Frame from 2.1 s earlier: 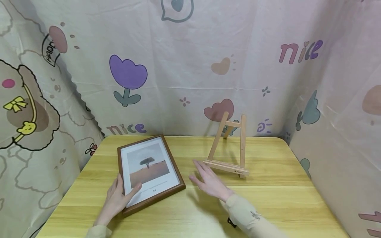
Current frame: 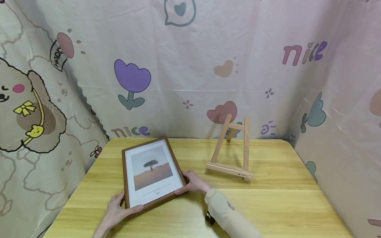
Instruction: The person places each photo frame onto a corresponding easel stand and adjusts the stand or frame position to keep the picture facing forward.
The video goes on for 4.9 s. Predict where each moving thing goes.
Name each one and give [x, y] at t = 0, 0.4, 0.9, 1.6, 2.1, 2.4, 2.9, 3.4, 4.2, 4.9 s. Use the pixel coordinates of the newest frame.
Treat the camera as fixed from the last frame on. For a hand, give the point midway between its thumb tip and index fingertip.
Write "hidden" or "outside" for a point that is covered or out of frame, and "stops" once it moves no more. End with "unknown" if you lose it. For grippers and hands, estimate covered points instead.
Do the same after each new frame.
brown wooden photo frame with tree picture: [152, 173] [152, 173] [152, 171] [151, 169] [150, 167] [151, 166] [152, 164] [153, 160] [157, 155] [163, 151]
left hand: [127, 198] [127, 198] [127, 198] [126, 197] [125, 196] [125, 195] [126, 195] [127, 191] [131, 187] [137, 183]
right hand: [172, 184] [173, 184] [172, 183] [171, 183] [170, 181] [170, 181] [172, 180] [175, 177] [182, 175] [188, 174]

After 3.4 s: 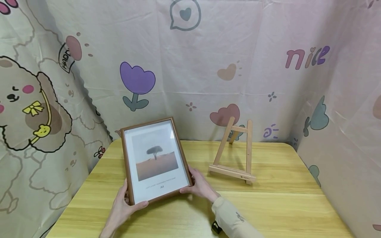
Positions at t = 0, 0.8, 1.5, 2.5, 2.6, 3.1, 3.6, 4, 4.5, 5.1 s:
brown wooden photo frame with tree picture: [156, 161] [160, 156] [166, 152] [182, 147] [183, 147] [191, 145] [199, 144] [205, 144] [212, 143] [218, 141]
left hand: [130, 191] [135, 187] [140, 184] [155, 179] [157, 179] [164, 176] [171, 173] [177, 171] [184, 169] [189, 167]
right hand: [178, 178] [184, 176] [191, 175] [206, 175] [208, 176] [216, 176] [223, 176] [228, 176] [235, 176] [241, 174]

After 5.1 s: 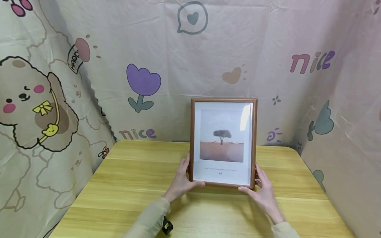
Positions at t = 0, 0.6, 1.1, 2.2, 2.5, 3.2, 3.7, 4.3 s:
brown wooden photo frame with tree picture: [223, 143] [230, 142] [234, 141] [243, 138] stops
left hand: [194, 168] [200, 165] [204, 163] [212, 157] stops
right hand: [245, 177] [252, 175] [255, 174] [262, 172] [262, 172] [261, 171] stops

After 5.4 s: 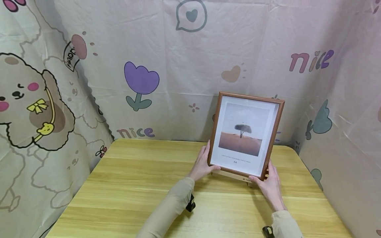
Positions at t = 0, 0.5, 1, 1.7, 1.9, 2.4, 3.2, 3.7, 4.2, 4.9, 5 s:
brown wooden photo frame with tree picture: [243, 137] [243, 137] [242, 137] [242, 137] [243, 137] [242, 137] [239, 137] [236, 137] [233, 136] [231, 135] [230, 135]
small light wooden easel stand: [232, 177] [232, 177] [232, 176] [232, 176] [232, 176] [232, 176] [229, 176] [228, 176] [226, 176] [223, 176] [222, 175]
left hand: [212, 155] [210, 156] [211, 157] [210, 158] [210, 158] [209, 158] [206, 159] [204, 159] [202, 159] stops
right hand: [256, 168] [257, 169] [257, 170] [258, 170] [258, 170] [257, 170] [254, 169] [252, 169] [250, 169] [247, 168] [246, 168]

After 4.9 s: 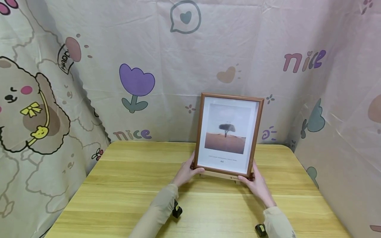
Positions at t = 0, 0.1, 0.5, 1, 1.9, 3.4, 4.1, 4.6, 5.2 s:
brown wooden photo frame with tree picture: [227, 136] [226, 136] [224, 135] [222, 134] [219, 133] [212, 133] [209, 133] [208, 133] [206, 133]
small light wooden easel stand: [220, 176] [219, 175] [217, 175] [216, 174] [213, 174] [208, 173] [206, 173] stops
left hand: [196, 159] [196, 159] [194, 159] [192, 159] [188, 160] [182, 161] [180, 161] [179, 162] [177, 163]
right hand: [243, 167] [243, 167] [241, 167] [239, 166] [236, 165] [229, 164] [227, 163] [226, 162] [223, 163]

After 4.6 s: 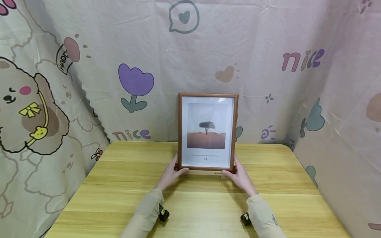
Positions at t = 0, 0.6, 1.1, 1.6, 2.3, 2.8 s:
left hand: [178, 161] [176, 162] [175, 163] [175, 163] [172, 162] [162, 160]
right hand: [225, 162] [222, 162] [222, 163] [222, 163] [225, 164] [234, 163]

